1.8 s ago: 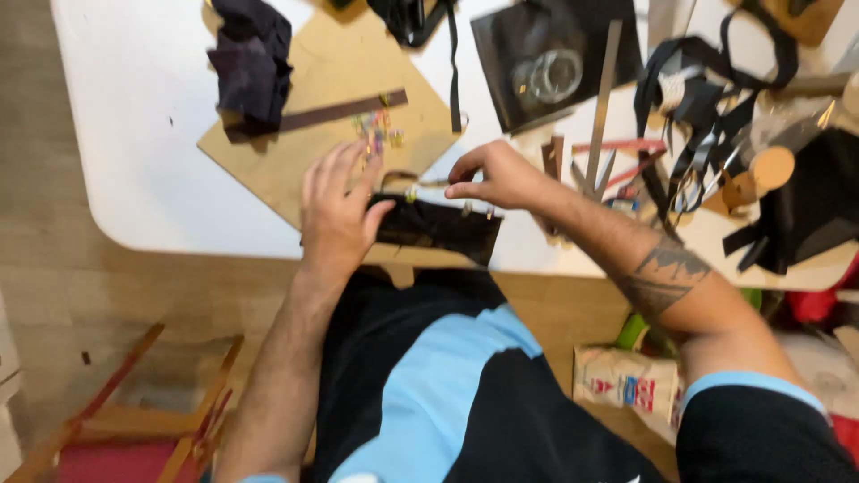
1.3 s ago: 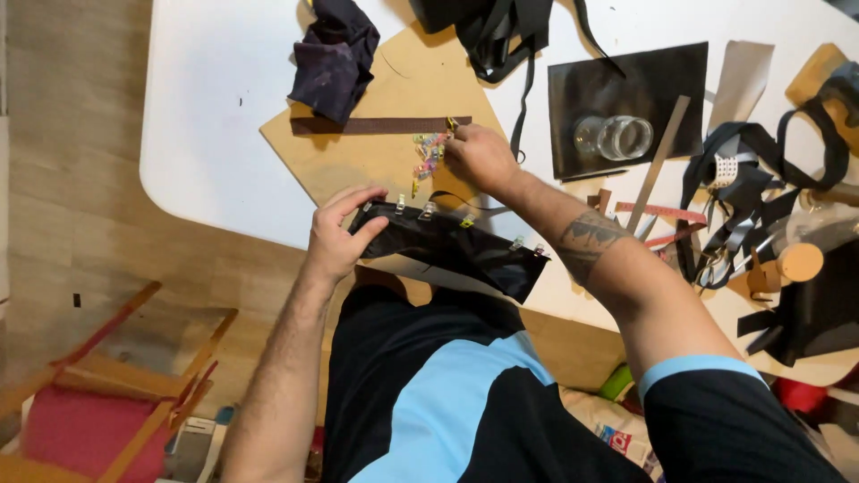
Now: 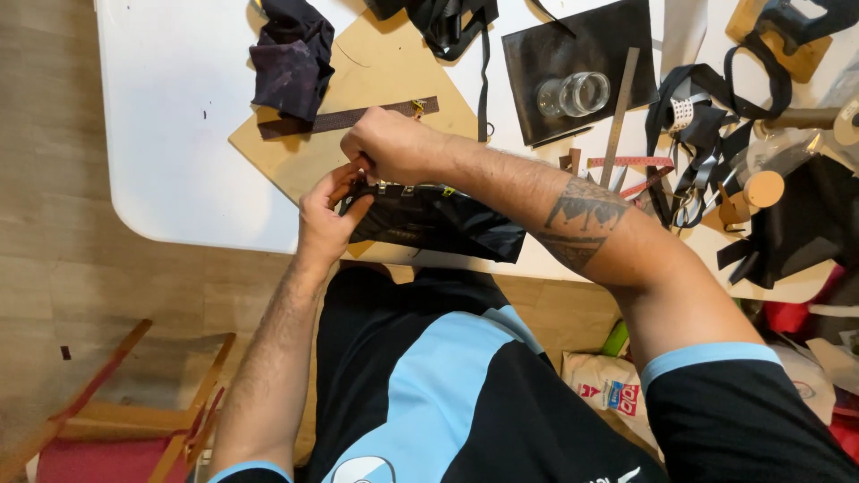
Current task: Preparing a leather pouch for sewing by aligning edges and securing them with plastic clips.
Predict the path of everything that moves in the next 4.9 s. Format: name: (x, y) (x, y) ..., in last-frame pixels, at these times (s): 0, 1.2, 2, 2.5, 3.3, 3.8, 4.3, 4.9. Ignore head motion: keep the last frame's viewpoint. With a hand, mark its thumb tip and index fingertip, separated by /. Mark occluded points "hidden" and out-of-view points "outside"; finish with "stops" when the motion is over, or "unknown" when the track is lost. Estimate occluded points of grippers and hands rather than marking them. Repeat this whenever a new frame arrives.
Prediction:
black leather pouch: (436, 223) (448, 197) (454, 225) (454, 225) (446, 228) (376, 187) (342, 177) (326, 178)
small plastic sewing clip: (362, 172) (390, 130) hidden hidden hidden hidden hidden hidden
left hand: (371, 197)/(356, 161) (400, 223)/(360, 137) (376, 190)/(376, 162) (389, 172)/(389, 172) (351, 207)/(342, 229) (328, 117)/(306, 128) (247, 157)/(245, 151) (303, 263)/(301, 250)
right hand: (370, 180)/(370, 169) (521, 222)/(554, 181) (528, 237)/(531, 236) (525, 182)/(533, 188) (529, 236)/(531, 246) (421, 265)/(421, 276) (401, 265)/(408, 280) (362, 95)/(369, 94)

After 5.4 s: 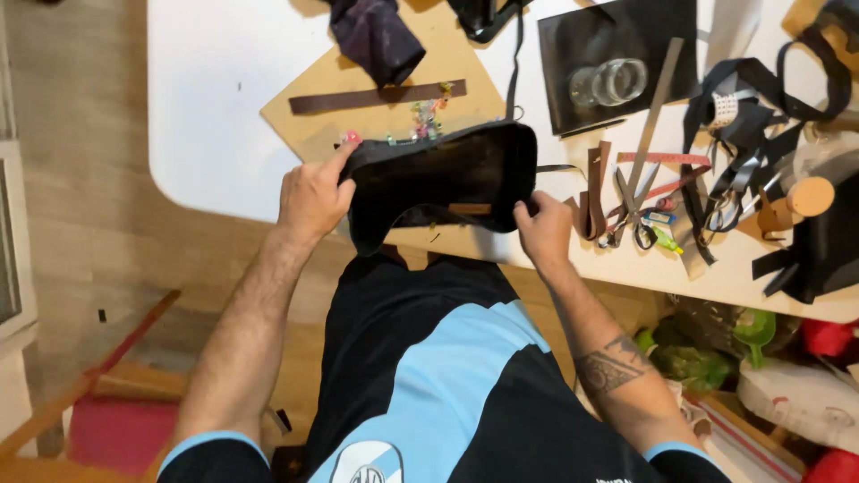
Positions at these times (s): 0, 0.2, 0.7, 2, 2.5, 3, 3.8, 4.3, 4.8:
black leather pouch: (440, 181) (452, 195) (465, 190) (460, 187) (460, 187) (459, 186) (460, 192) stops
left hand: (346, 181)/(357, 145) (372, 168)/(381, 147) (378, 170)/(385, 146) (377, 168)/(380, 150) (378, 168)/(380, 149) (384, 183)/(372, 146) (372, 240)/(350, 191) (378, 229)/(354, 193) (391, 245)/(386, 239)
right hand: (521, 205)/(527, 209) (521, 220)/(528, 227) (415, 171)/(412, 169) (426, 191)/(428, 188) (412, 204)/(418, 210) (489, 198)/(481, 192) (546, 199)/(548, 197) (539, 213)/(538, 216) (537, 259)/(539, 259)

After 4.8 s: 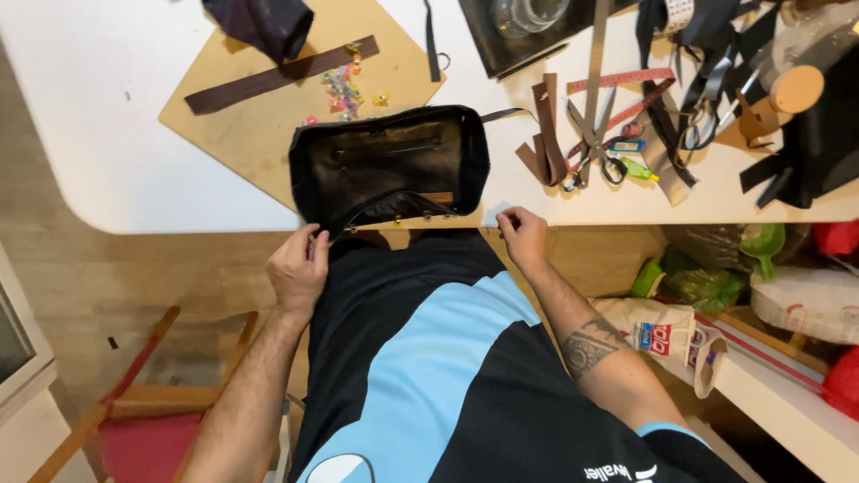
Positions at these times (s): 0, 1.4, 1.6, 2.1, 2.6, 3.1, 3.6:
long brown leather strip: (283, 75) (305, 71) (275, 92) (412, 188) (430, 181) (434, 172) (413, 174)
left hand: (326, 233)/(319, 228) (257, 113)/(258, 105) (236, 157)/(232, 146) (385, 227)/(398, 203) (409, 208)/(423, 180) (399, 200)/(400, 177) (381, 190)/(384, 179)
right hand: (498, 217)/(500, 217) (544, 161)/(545, 154) (546, 174)/(548, 165) (472, 163)/(477, 156) stops

